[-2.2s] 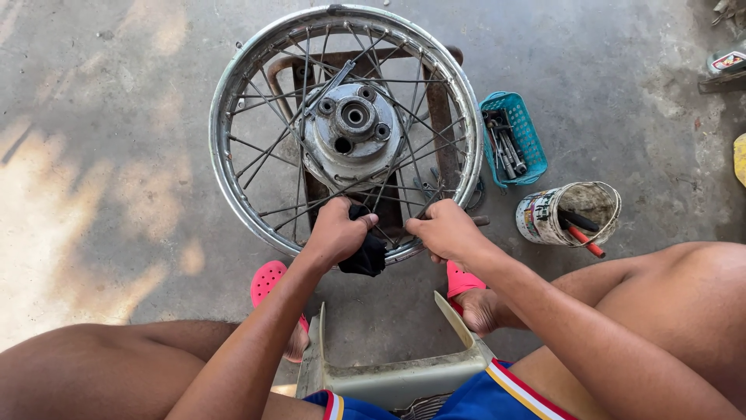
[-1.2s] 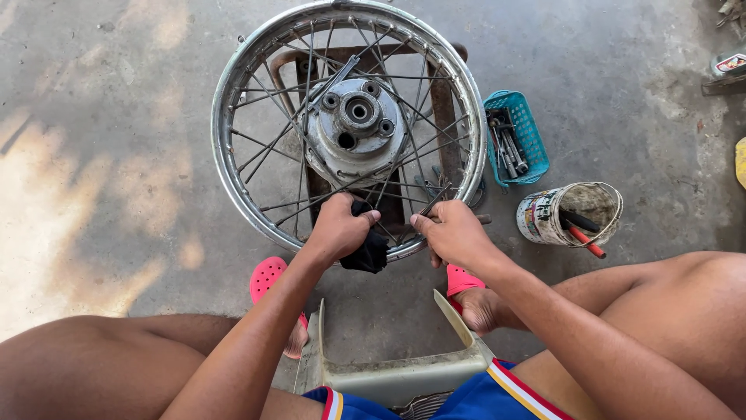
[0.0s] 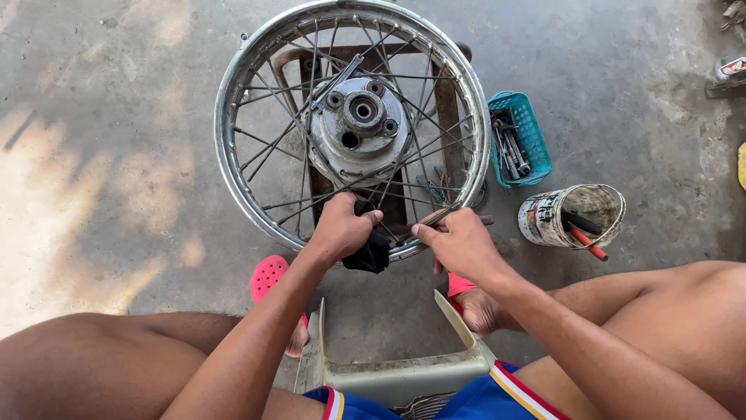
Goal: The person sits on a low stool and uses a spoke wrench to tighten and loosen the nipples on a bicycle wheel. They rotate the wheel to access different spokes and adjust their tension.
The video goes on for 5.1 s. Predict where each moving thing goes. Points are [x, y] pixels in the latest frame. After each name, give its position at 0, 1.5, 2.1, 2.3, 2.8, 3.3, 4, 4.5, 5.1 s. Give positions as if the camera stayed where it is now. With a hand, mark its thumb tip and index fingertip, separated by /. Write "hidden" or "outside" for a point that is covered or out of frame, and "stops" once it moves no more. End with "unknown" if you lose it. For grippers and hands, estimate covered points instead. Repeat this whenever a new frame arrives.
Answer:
spoked metal wheel: [352, 131] [351, 128] [352, 128] [330, 130] [359, 137] [357, 137] [354, 134] [356, 136] [359, 138]
metal spoke wrench: [436, 218] [430, 212] [436, 199] [419, 203] [438, 211] [411, 260] [416, 238] [415, 227] [388, 227]
black cloth: [369, 251] [369, 248] [368, 247] [346, 250] [368, 259] [371, 262] [371, 256] [340, 261] [348, 238]
left hand: [378, 207]/[370, 218] [377, 208]/[369, 210] [379, 207]/[366, 206] [357, 206]/[357, 214] [376, 214]/[371, 214] [379, 214]/[375, 217] [377, 210]/[368, 222] [365, 220]/[354, 223] [359, 207]/[362, 218]
right hand: [417, 232]/[413, 232] [409, 230]/[415, 237] [414, 217]/[419, 231] [397, 218]/[401, 235] [421, 219]/[432, 242] [403, 265]/[416, 257] [402, 241]/[418, 247] [401, 235]/[406, 238] [391, 232]/[393, 231]

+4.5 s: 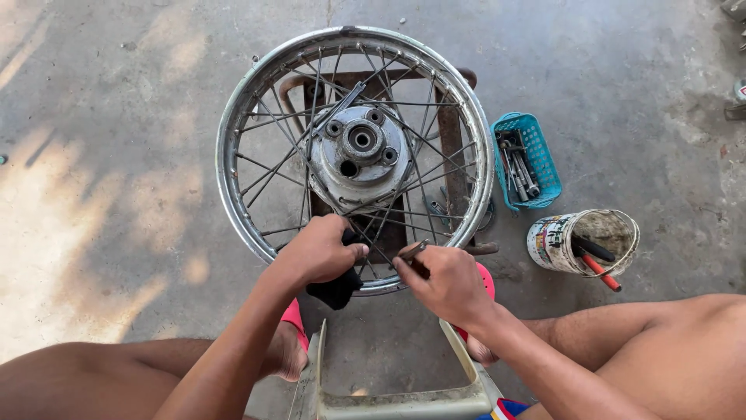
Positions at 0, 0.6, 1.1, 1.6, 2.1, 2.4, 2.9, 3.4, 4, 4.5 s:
spoked metal wheel: [356, 160] [359, 162] [359, 165] [358, 172] [354, 175] [354, 176] [346, 177] stops
metal spoke wrench: [411, 253] [386, 251] [387, 259] [429, 277] [452, 260] [493, 221] [476, 260] [467, 243] [473, 248] [438, 267]
black cloth: [337, 285] [346, 261] [338, 252] [313, 244] [326, 251] [372, 268] [359, 271] [346, 239] [333, 235] [333, 234]
left hand: [363, 244]/[352, 245] [358, 230]/[360, 241] [355, 213]/[360, 213] [308, 226]/[305, 230] [321, 240]/[317, 238] [357, 258]/[355, 259] [376, 266]/[373, 243] [398, 277]/[389, 269] [394, 279]/[381, 277] [386, 275]/[385, 279]
right hand: [397, 261]/[403, 264] [388, 257]/[391, 256] [392, 263]/[395, 252] [412, 284]/[420, 306] [429, 270]/[431, 297] [471, 226]/[472, 247] [469, 219]/[461, 240] [463, 237]/[470, 242] [466, 245]/[469, 251] [456, 276]/[454, 282]

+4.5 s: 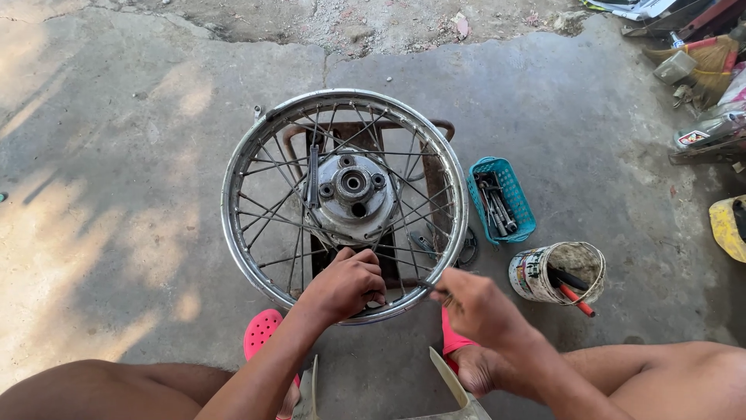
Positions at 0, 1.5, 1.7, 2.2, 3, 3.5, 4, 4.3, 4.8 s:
metal spoke wrench: [429, 287] [453, 264] [450, 263] [401, 321] [455, 257] [442, 275] [436, 286] [467, 240] [447, 237]
right hand: [445, 296]/[443, 300] [456, 257]/[455, 257] [441, 262]/[445, 261] [405, 312]/[403, 311] [455, 251]/[452, 252] [427, 275]/[432, 272] [421, 288]/[426, 284] [465, 235]/[464, 234] [441, 242]/[443, 240]

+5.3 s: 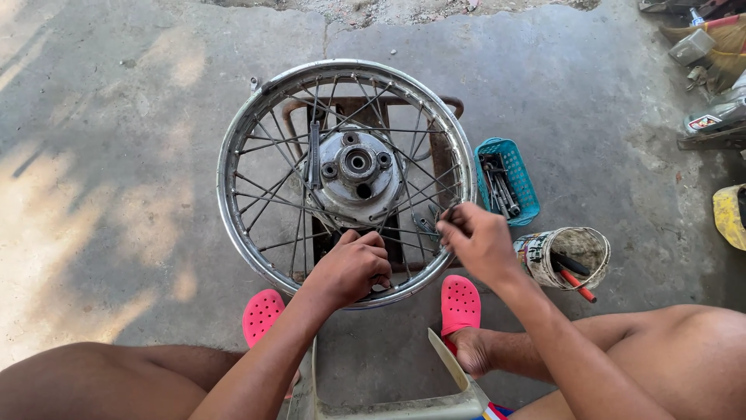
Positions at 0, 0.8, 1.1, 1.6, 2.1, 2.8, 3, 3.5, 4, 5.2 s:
metal spoke wrench: [448, 217] [458, 222] [470, 229] [466, 237] [455, 245] [476, 234] [467, 236] [460, 231] [460, 237] [472, 232]
left hand: [392, 285]/[384, 285] [399, 277]/[383, 284] [393, 279]/[379, 285] [399, 268]/[390, 276] [403, 271]/[393, 275] stops
right hand: [440, 226]/[442, 222] [448, 225]/[452, 227] [469, 222]/[471, 222] [473, 228]/[474, 230] [443, 242]/[455, 243] [469, 228]/[473, 234] [465, 228]/[468, 233] [445, 236]/[456, 236] [445, 239]/[456, 240] [466, 228]/[467, 232]

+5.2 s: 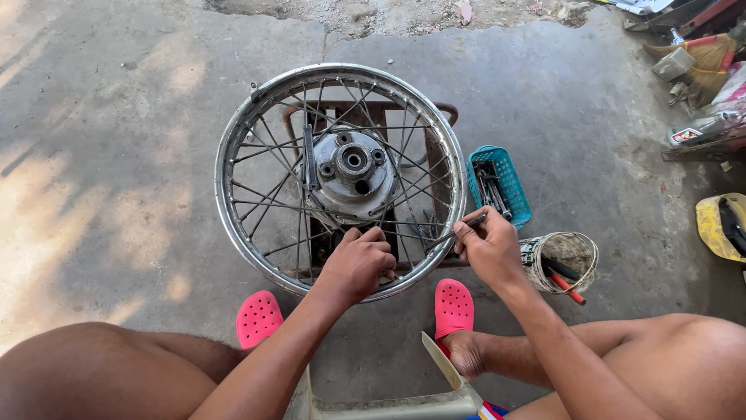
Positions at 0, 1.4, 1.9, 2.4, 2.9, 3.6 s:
metal spoke wrench: [463, 228] [463, 229] [457, 233] [442, 266] [463, 232] [457, 236]
right hand: [457, 223]/[458, 228] [462, 223]/[463, 226] [452, 229]/[458, 231] [430, 262]/[437, 264] [454, 229]/[465, 234] [447, 235]/[455, 238]

